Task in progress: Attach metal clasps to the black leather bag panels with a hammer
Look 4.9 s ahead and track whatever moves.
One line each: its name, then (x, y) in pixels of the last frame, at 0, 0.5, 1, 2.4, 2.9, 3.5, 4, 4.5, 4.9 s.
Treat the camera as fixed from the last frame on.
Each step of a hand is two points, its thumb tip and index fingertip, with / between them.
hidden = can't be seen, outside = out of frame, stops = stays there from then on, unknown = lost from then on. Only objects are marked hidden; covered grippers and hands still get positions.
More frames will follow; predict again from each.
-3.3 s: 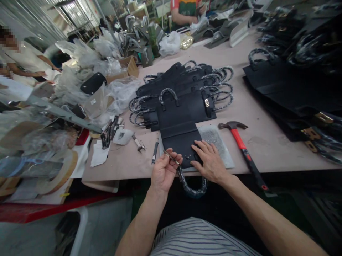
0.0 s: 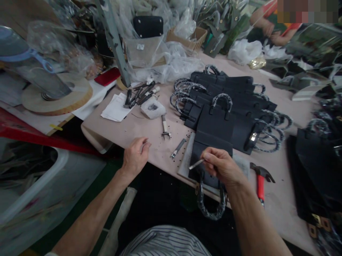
thin metal hole punch: (197, 164) (189, 161) (164, 114) (153, 99) (152, 98) (154, 102) (196, 135) (188, 170) (185, 172)
left hand: (148, 144)/(149, 140) (150, 116)/(138, 104) (154, 116)/(145, 106) (154, 117)/(145, 106) (154, 116)/(146, 105) (155, 118)/(145, 105) (155, 116)/(146, 103) (183, 167)/(186, 159) (182, 172)/(186, 169)
right hand: (198, 152)/(201, 159) (192, 155)/(194, 160) (167, 107)/(170, 113) (151, 98)/(153, 102) (151, 97)/(153, 100) (157, 92)/(161, 101) (200, 129)/(197, 141) (195, 159)/(193, 169) (191, 171)/(187, 165)

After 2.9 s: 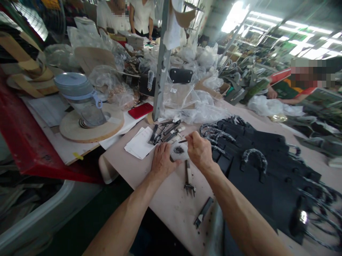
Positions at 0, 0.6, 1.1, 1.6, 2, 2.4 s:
thin metal hole punch: (183, 142) (188, 150) (246, 214) outside outside (192, 201)
left hand: (180, 159)/(174, 147) (180, 160)/(173, 145) (181, 159)/(174, 143) outside outside (191, 205)/(190, 200)
right hand: (183, 140)/(183, 143) (195, 142)/(196, 151) (249, 205)/(248, 225) (245, 255)/outside outside outside

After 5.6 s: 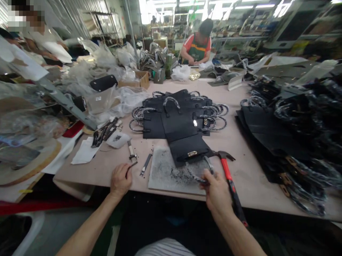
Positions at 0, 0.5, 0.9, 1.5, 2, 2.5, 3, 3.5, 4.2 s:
black leather bag panel with handles: (183, 136) (174, 147) (175, 148) (175, 148) stops
two-pronged metal punch: (131, 151) (131, 151) (131, 151) (131, 148) (135, 147) (146, 168) (148, 175) stops
left hand: (129, 170)/(132, 166) (130, 170)/(132, 166) (138, 164)/(140, 163) (135, 151)/(128, 153) (141, 150)/(137, 152) (155, 172)/(154, 168) (157, 177)/(156, 173) stops
right hand: (206, 166)/(210, 173) (176, 197)/(178, 202) (178, 198)/(178, 206) (205, 192)/(208, 193) (174, 181)/(175, 165) stops

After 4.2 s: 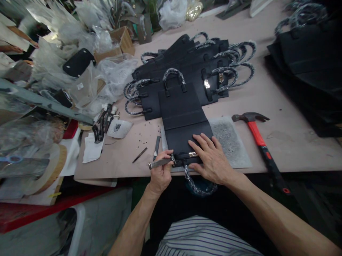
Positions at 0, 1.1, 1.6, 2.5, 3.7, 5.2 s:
two-pronged metal punch: (161, 162) (164, 173) (163, 172) (167, 162) (173, 154) (173, 154)
left hand: (171, 161)/(171, 158) (172, 166)/(172, 163) (172, 165)/(173, 162) (174, 161)/(175, 158) (177, 156)/(178, 154) (176, 158)/(180, 155)

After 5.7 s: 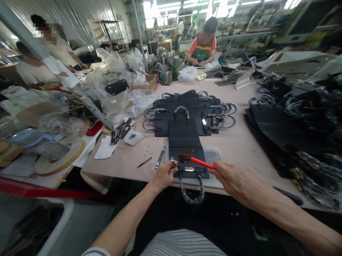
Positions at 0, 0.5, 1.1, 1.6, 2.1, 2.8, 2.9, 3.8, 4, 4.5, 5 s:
red and black claw hammer: (222, 170) (230, 152) (247, 167) (247, 174) stops
two-pronged metal punch: (174, 163) (176, 163) (176, 162) (174, 164) (157, 155) (191, 161) (192, 161) (196, 164) (195, 163) (197, 164) (198, 164)
left hand: (175, 168)/(178, 165) (176, 168)/(180, 166) (177, 168)/(179, 165) (177, 167)/(178, 165) (165, 157)/(164, 158) (200, 165)/(199, 162) (200, 165)/(199, 161) (204, 166)/(203, 164) (204, 166)/(204, 163) stops
right hand: (213, 171)/(221, 177) (218, 160)/(223, 169) (245, 167)/(245, 175) (196, 171)/(194, 158) (198, 172)/(194, 159) (213, 179)/(205, 175) (214, 179)/(205, 174) (213, 180)/(203, 174) (214, 180)/(204, 174) stops

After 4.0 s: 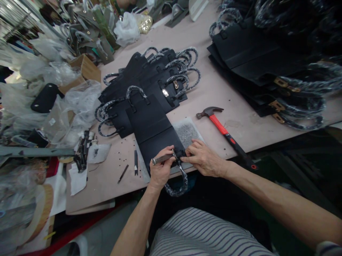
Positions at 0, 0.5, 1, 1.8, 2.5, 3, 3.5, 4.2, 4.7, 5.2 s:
red and black claw hammer: (225, 134) (225, 134) (225, 134) (225, 134) (225, 134) (225, 134) (225, 134) (227, 142) (252, 142) (228, 160)
two-pronged metal punch: (164, 159) (167, 158) (168, 157) (170, 157) (171, 165) (168, 159) (173, 154) (177, 152) stops
left hand: (174, 157)/(173, 153) (176, 157)/(175, 154) (176, 157)/(176, 153) (176, 156)/(178, 153) (176, 159)/(179, 158) (175, 157)/(177, 155) (177, 156)/(179, 153) (177, 156)/(179, 156) stops
right hand: (191, 163)/(180, 161) (192, 162)/(181, 161) (191, 162)/(182, 161) (190, 151)/(185, 151) (177, 147)/(180, 144) (179, 146)/(180, 143) (187, 133)/(186, 133) (216, 131)/(217, 137) (220, 163)/(236, 170) (220, 166)/(234, 171)

